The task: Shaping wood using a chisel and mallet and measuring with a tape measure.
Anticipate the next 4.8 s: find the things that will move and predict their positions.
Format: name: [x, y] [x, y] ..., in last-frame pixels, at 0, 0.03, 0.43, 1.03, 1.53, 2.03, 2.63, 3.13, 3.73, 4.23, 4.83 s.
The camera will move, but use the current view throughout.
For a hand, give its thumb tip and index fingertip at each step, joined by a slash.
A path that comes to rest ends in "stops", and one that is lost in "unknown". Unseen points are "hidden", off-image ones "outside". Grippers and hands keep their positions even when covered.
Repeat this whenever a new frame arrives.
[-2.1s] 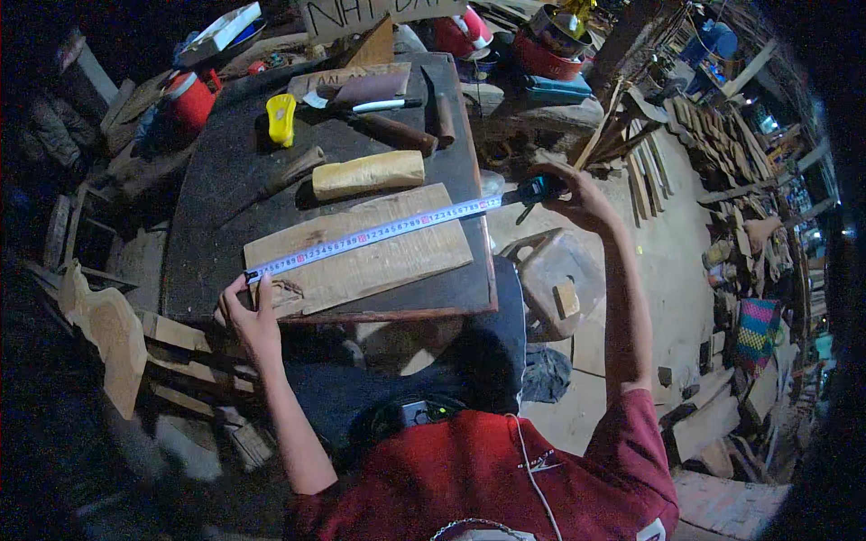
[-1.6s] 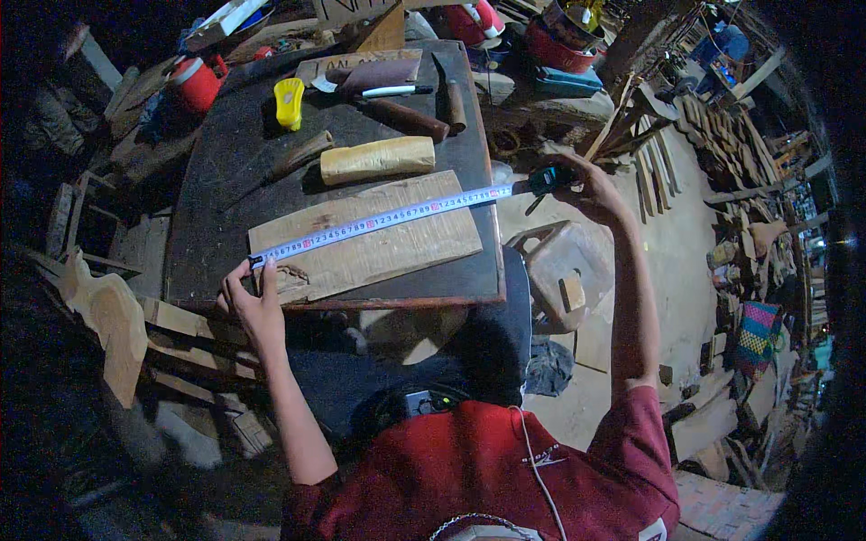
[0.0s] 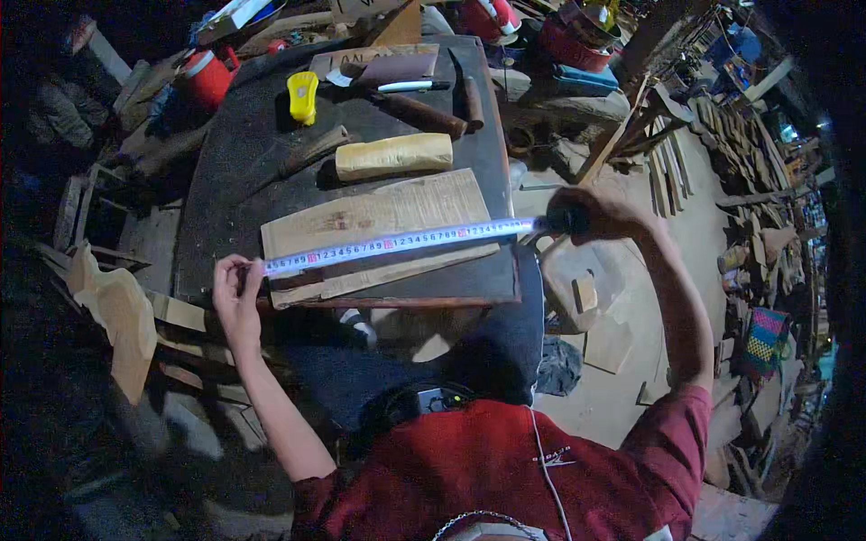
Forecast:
teal and black tape measure: [566, 220] [571, 227] [593, 364] [566, 413] [572, 425] [570, 430] [563, 432] [563, 432] [563, 431] [564, 431] [555, 416]
flat wooden board: [379, 235] [379, 235] [379, 235] [385, 234] [393, 244] stops
left hand: [258, 260]/[247, 256] [254, 260]/[245, 257] [335, 200]/[332, 196] [397, 274]/[365, 192] [417, 252]/[375, 198] [420, 213]/[412, 176] stops
right hand: [576, 254]/[558, 222] [581, 266]/[564, 233] [594, 373]/[588, 351] [566, 407]/[559, 389] [570, 415]/[565, 400] [569, 426]/[565, 417] [562, 426]/[560, 418] [562, 423]/[556, 418] [563, 419]/[555, 417] [566, 419]/[556, 412] [558, 409]/[546, 397]

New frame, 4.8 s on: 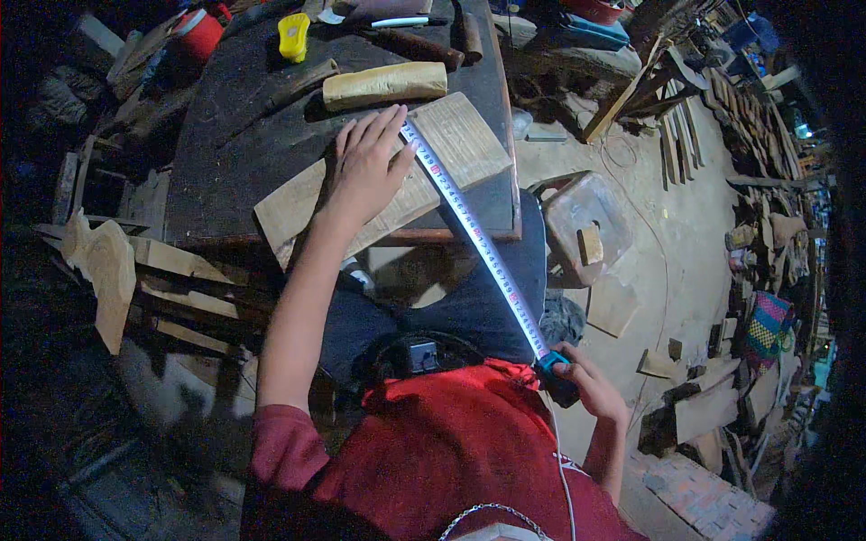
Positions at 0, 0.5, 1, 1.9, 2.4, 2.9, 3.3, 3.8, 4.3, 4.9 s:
teal and black tape measure: [556, 375] [544, 348] [538, 336] [512, 334] [518, 295] [360, 225] [205, 121] [226, 108] [232, 90] [232, 90]
left hand: [410, 147]/[402, 108] [412, 151]/[404, 111] [411, 150]/[403, 110] [415, 133]/[410, 92] [469, 206]/[465, 168] [320, 205]/[362, 202] [213, 110]/[212, 116] [234, 100]/[225, 105] [236, 98]/[227, 99] [293, 100]/[286, 76]
right hand: [560, 367]/[548, 352] [545, 336]/[536, 324] [539, 323]/[528, 316] [511, 327]/[503, 320] [524, 300]/[519, 281] [406, 305]/[415, 193] [408, 283]/[400, 227] [319, 172]/[321, 129] [288, 113]/[276, 77] [426, 103]/[403, 55]

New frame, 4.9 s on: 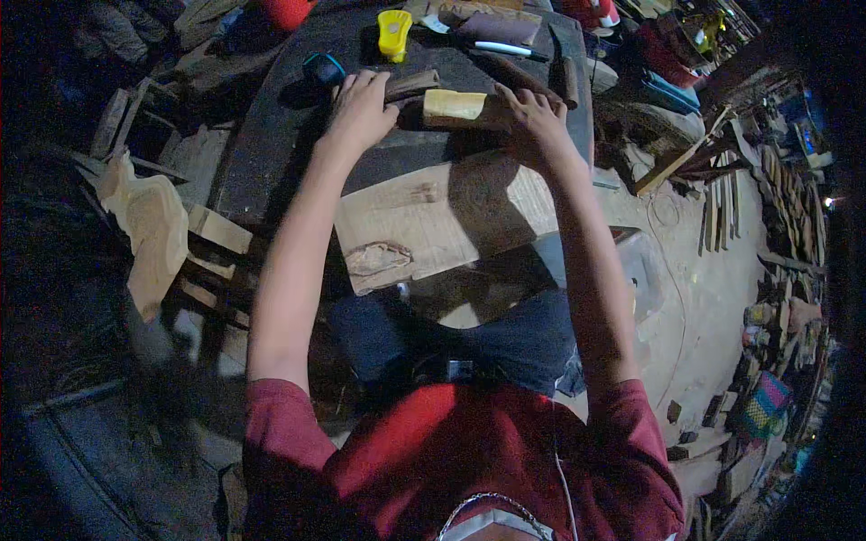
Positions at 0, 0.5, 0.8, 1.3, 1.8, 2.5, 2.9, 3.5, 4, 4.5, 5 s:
long wooden-handled chisel: [390, 89] [424, 37] [426, 91] [451, 151] [597, 269] [595, 251] [564, 244] [583, 222] [590, 237] stops
pale wooden block mallet: [483, 111] [600, 147] [671, 251] [612, 265] [656, 302] [651, 301] [652, 301] [652, 305] [645, 301] [646, 306] [644, 314]
left hand: [389, 100]/[386, 73] [461, 61]/[445, 36] [395, 87]/[390, 49] [433, 127]/[445, 99] [613, 314]/[647, 276] [634, 289]/[648, 249] [605, 261]/[595, 229] [608, 236]/[610, 225] [623, 259]/[622, 229] [608, 251]/[613, 235] [618, 252]/[630, 232]
right hand: [514, 136]/[504, 83] [609, 199]/[620, 157] [652, 289]/[649, 254] [595, 308]/[596, 270] [645, 336]/[635, 315] [640, 331]/[630, 312] [642, 331]/[629, 315] [642, 336]/[626, 321] [630, 325]/[619, 313] [621, 330]/[630, 312] [625, 337]/[633, 317]

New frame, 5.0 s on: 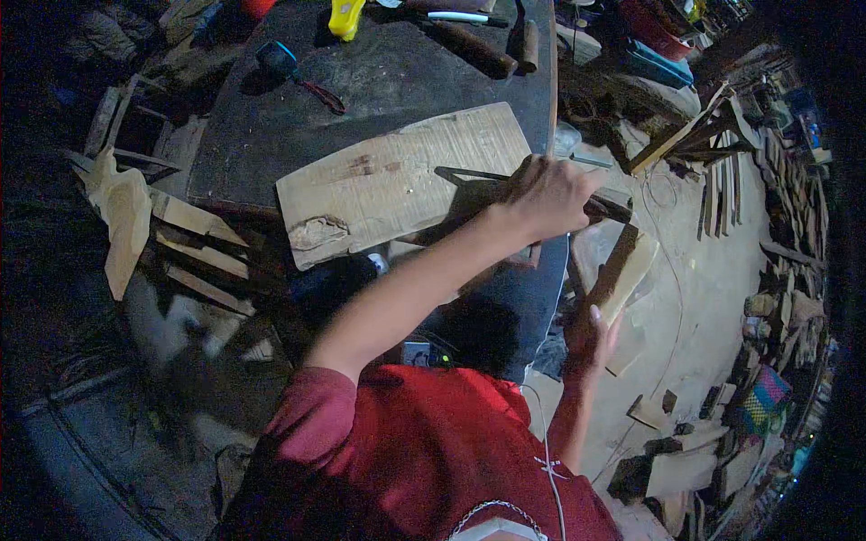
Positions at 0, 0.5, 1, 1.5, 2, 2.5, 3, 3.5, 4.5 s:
long wooden-handled chisel: [552, 189] [554, 182] [551, 187] [559, 181] [558, 182] [556, 176] [556, 172] [552, 165] [561, 160]
pale wooden block mallet: [618, 280] [627, 276] [650, 263] [666, 279] [665, 278] [669, 269] [672, 255] [652, 241] [707, 270]
left hand: [582, 208]/[596, 185] [589, 200]/[602, 178] [587, 206]/[591, 190] [589, 201]/[594, 186] [589, 203]/[589, 186] [590, 196]/[593, 176] [583, 192]/[594, 169] [585, 183]/[585, 167] [601, 177]/[598, 156]
right hand: [596, 306]/[610, 285] [600, 303]/[621, 285] [646, 302]/[625, 282] [639, 308]/[630, 286] [648, 309]/[638, 281] [655, 296]/[644, 267] [662, 283]/[652, 258] [638, 276]/[622, 261] [684, 302]/[678, 267]

